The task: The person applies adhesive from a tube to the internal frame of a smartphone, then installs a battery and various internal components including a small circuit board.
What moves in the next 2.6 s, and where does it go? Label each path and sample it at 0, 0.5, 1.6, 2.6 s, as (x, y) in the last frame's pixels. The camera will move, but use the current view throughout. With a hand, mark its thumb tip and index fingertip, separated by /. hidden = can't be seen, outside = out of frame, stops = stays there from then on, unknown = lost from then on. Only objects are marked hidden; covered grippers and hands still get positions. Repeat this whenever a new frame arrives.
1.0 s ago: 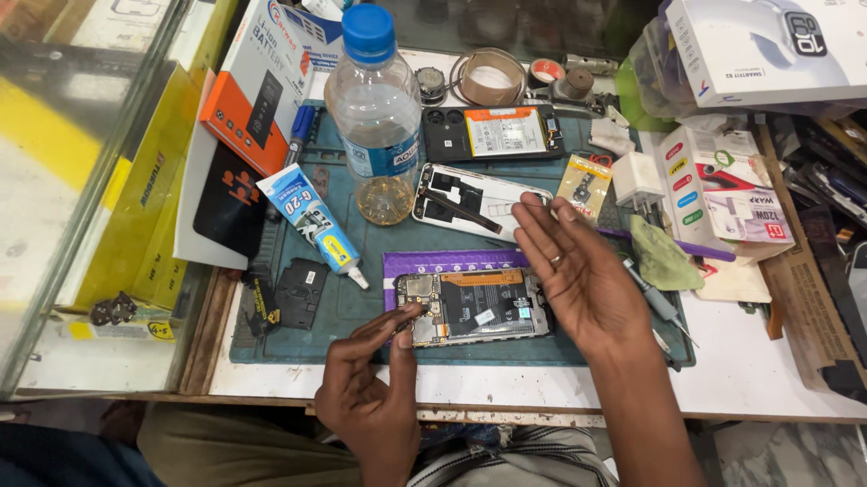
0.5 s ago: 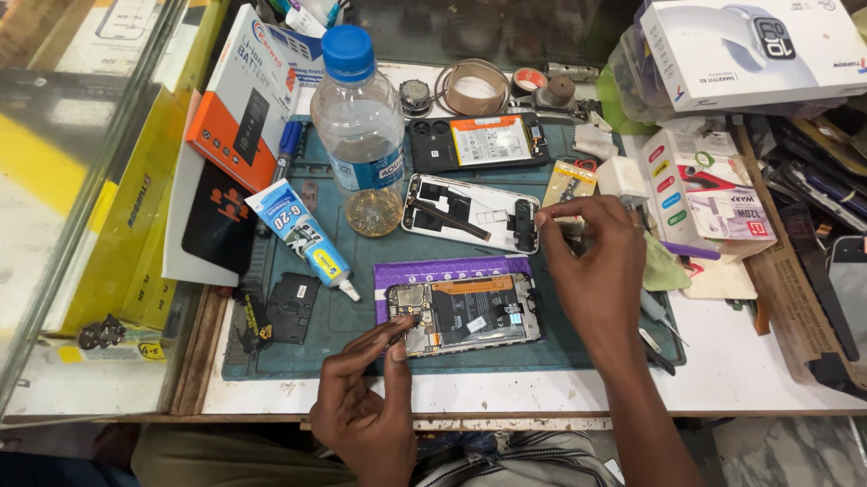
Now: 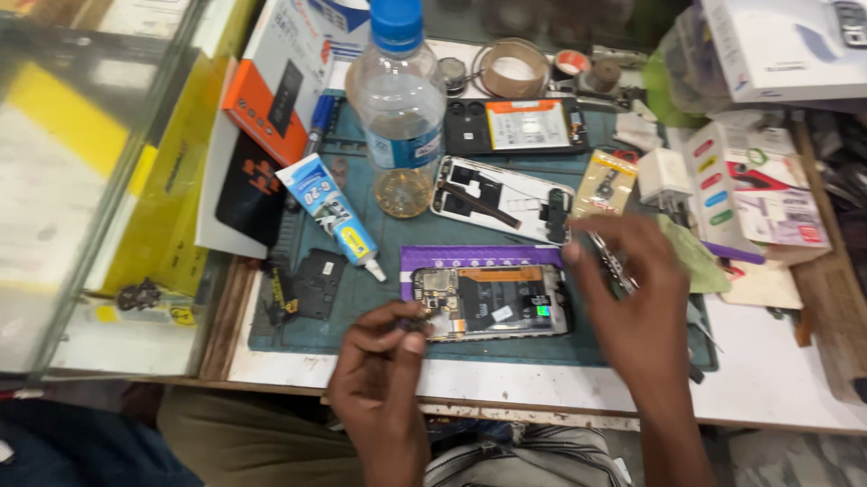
small dark circuit board: (412, 325) (499, 347) (419, 343) (445, 331)
left hand: (417, 337)/(403, 348) (484, 358)/(469, 358) (406, 355)/(401, 354) (434, 340)/(436, 337)
right hand: (571, 252)/(578, 233) (514, 360)/(514, 325) (591, 311)/(582, 368) (600, 325)/(585, 374)

